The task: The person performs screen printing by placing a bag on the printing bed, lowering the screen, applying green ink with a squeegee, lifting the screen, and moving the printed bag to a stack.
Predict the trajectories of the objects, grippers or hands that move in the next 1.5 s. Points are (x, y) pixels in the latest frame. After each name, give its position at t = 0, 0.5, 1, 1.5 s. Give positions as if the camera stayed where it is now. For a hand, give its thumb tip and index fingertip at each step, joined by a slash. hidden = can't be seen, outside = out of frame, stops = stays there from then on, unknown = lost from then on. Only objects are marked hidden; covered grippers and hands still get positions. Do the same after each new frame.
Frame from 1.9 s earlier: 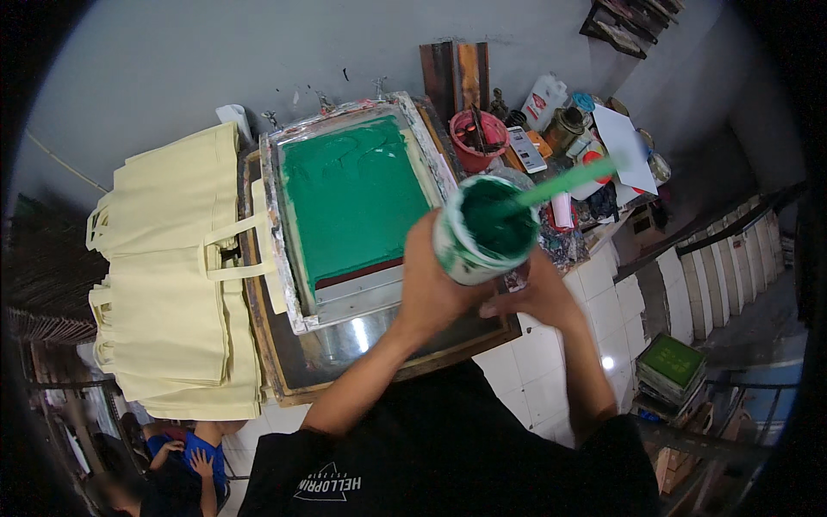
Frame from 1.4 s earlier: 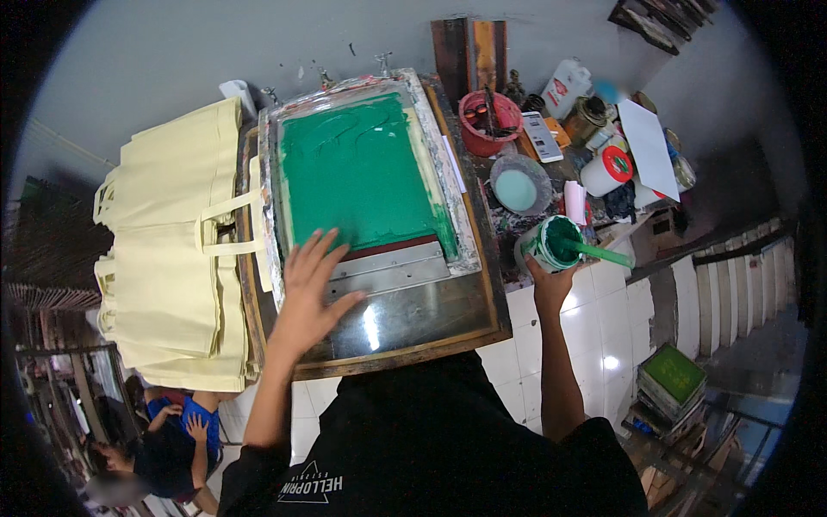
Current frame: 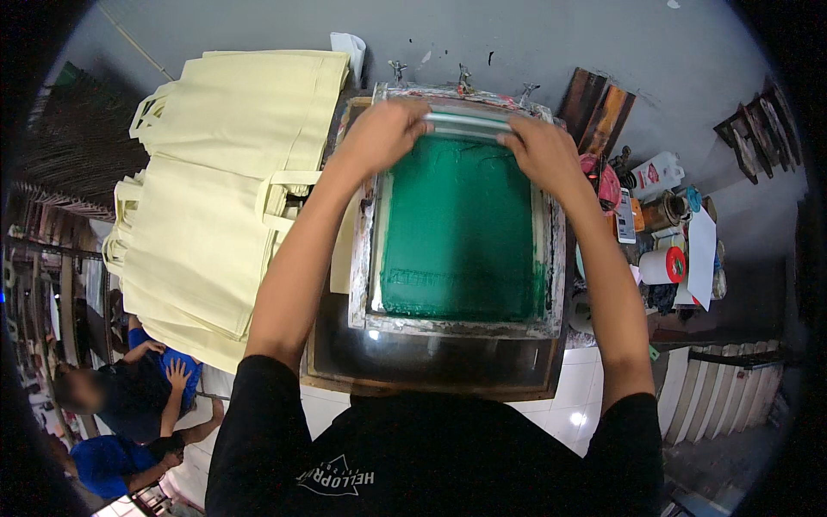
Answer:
metal squeegee: (465, 123) (452, 124) (451, 194) (446, 306)
left hand: (431, 128)/(426, 117) (426, 128)/(420, 114) (422, 191)/(411, 182) (406, 307)/(404, 298)
right hand: (503, 136)/(514, 131) (473, 138)/(497, 131) (475, 201)/(504, 193) (472, 309)/(497, 302)

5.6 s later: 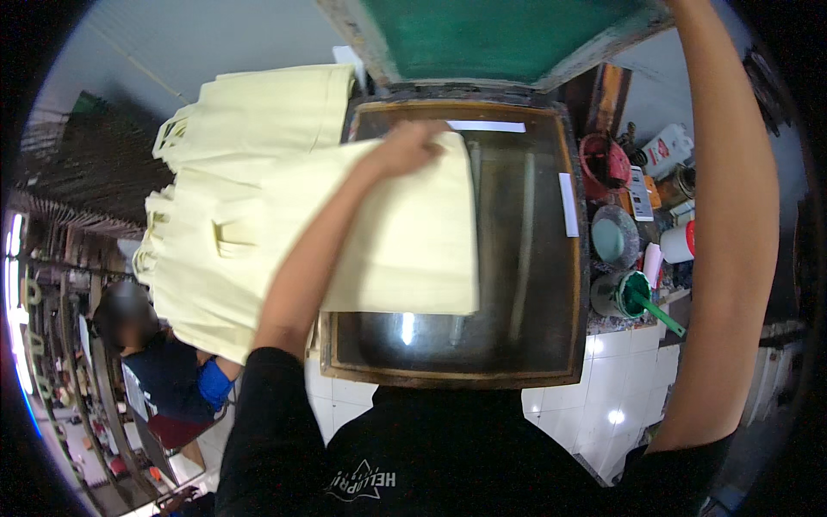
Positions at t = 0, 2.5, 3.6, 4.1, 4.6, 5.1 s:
metal squeegee: hidden hidden (459, 273) (458, 104) (456, 125) (455, 209)
cream tote bag: (381, 230) (442, 211) (347, 218) stops
left hand: (434, 150)/(441, 125) (562, 191)/(536, 137) (453, 324)/(456, 330) (438, 331)/(455, 325) (434, 125)/(426, 109) (433, 211)/(426, 203)

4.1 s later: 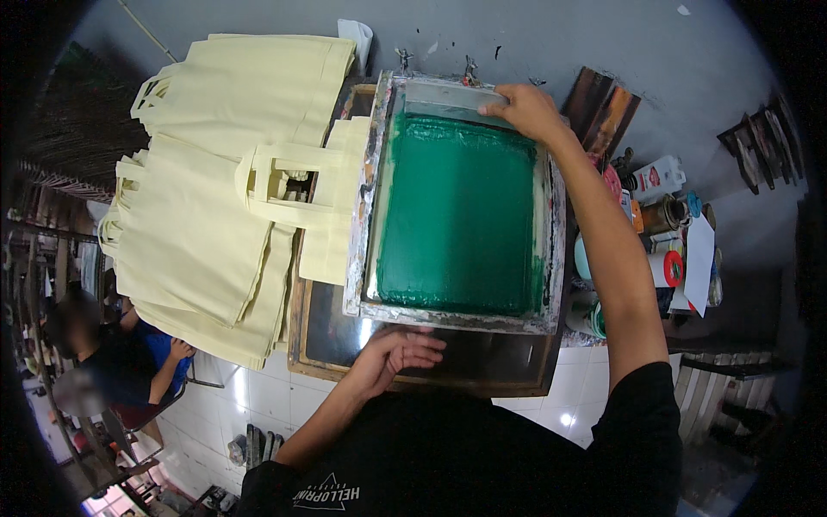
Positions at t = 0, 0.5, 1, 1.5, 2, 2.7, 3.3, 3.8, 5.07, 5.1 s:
metal squeegee: (463, 101) (459, 124) (446, 212) (442, 297) (494, 141) hidden hidden hidden hidden hidden
hinged printing screen with green mesh: (459, 204) (460, 207) (460, 207) (460, 207) (451, 157) (518, 31) (516, 31) (487, 20) (492, 30) (492, 30)
cream tote bag: (329, 207) (329, 207) (329, 207) (329, 207) (329, 207) (375, 186) (181, 240) (181, 240) hidden hidden
cream tote bag: hidden hidden hidden hidden hidden (509, 277) (432, 220) (450, 214) (436, 210) (435, 209)
left hand: (415, 335)/(432, 330) (437, 120)/(432, 102) (424, 212)/(417, 202) (400, 321)/(390, 274) (354, 240)/(280, 174) (242, 167)/(235, 174) (477, 177)/(479, 154) (521, 166)/(531, 155) (549, 206)/(525, 151) (549, 206)/(525, 151)
right hand: (479, 113)/(494, 100) (466, 139)/(502, 132) (463, 225)/(502, 217) (477, 311)/(487, 304) (577, 182)/(598, 160) outside outside outside outside outside

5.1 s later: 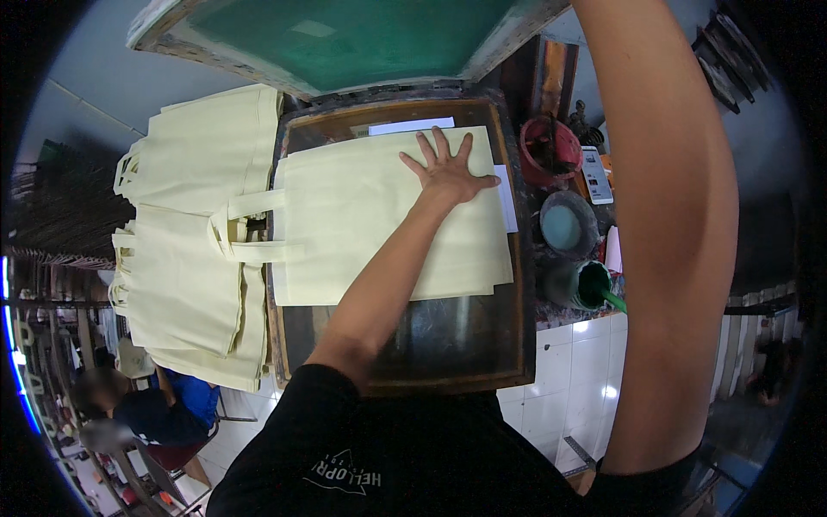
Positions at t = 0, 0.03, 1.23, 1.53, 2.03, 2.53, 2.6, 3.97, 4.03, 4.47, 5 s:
metal squeegee: hidden hidden (384, 295) (382, 216) (384, 108) (377, 155) (378, 164) (323, 36) hidden hidden hidden
hinged printing screen with green mesh: (355, 39) (355, 38) (408, 202) (410, 205) (407, 209) (400, 216) (400, 216) (319, 104) (321, 71) (378, 32) (388, 29)
cream tote bag: (388, 217) (386, 217) (286, 237) (286, 237) (286, 237) (286, 237) (286, 237) (286, 237) (388, 216) (344, 216) (146, 310)
left hand: (500, 184)/(465, 136) (500, 184)/(465, 136) (392, 331)/(401, 337) (394, 339)/(400, 338) (383, 337)/(404, 340) (356, 159)/(346, 152) (356, 169)/(346, 161) (318, 254)/(276, 214) (319, 256)/(283, 221) (263, 221)/(252, 212) (279, 200)/(250, 172)
right hand: outside outside (415, 300)/(435, 286) (406, 220)/(425, 205) (392, 113)/(417, 94) (389, 163)/(426, 145) (392, 173)/(429, 154) (398, 38)/(437, 13) outside outside outside

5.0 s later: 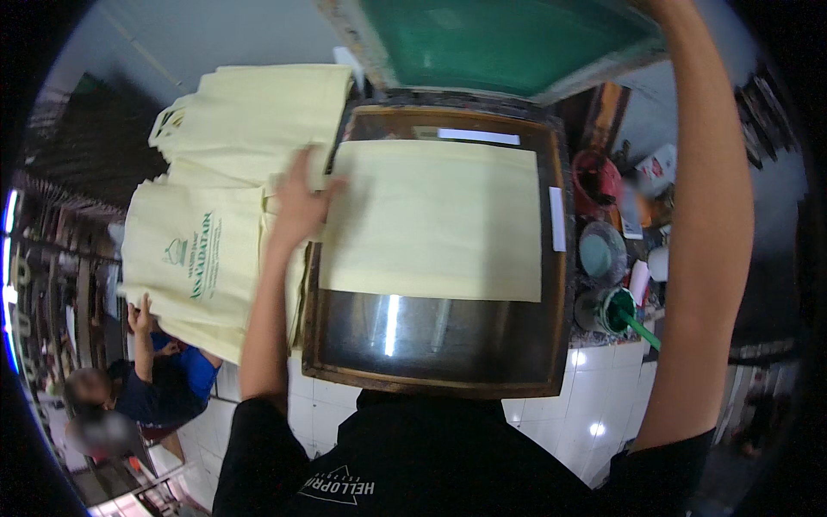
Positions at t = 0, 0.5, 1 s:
hinged printing screen with green mesh: (498, 41) (470, 41) (470, 43)

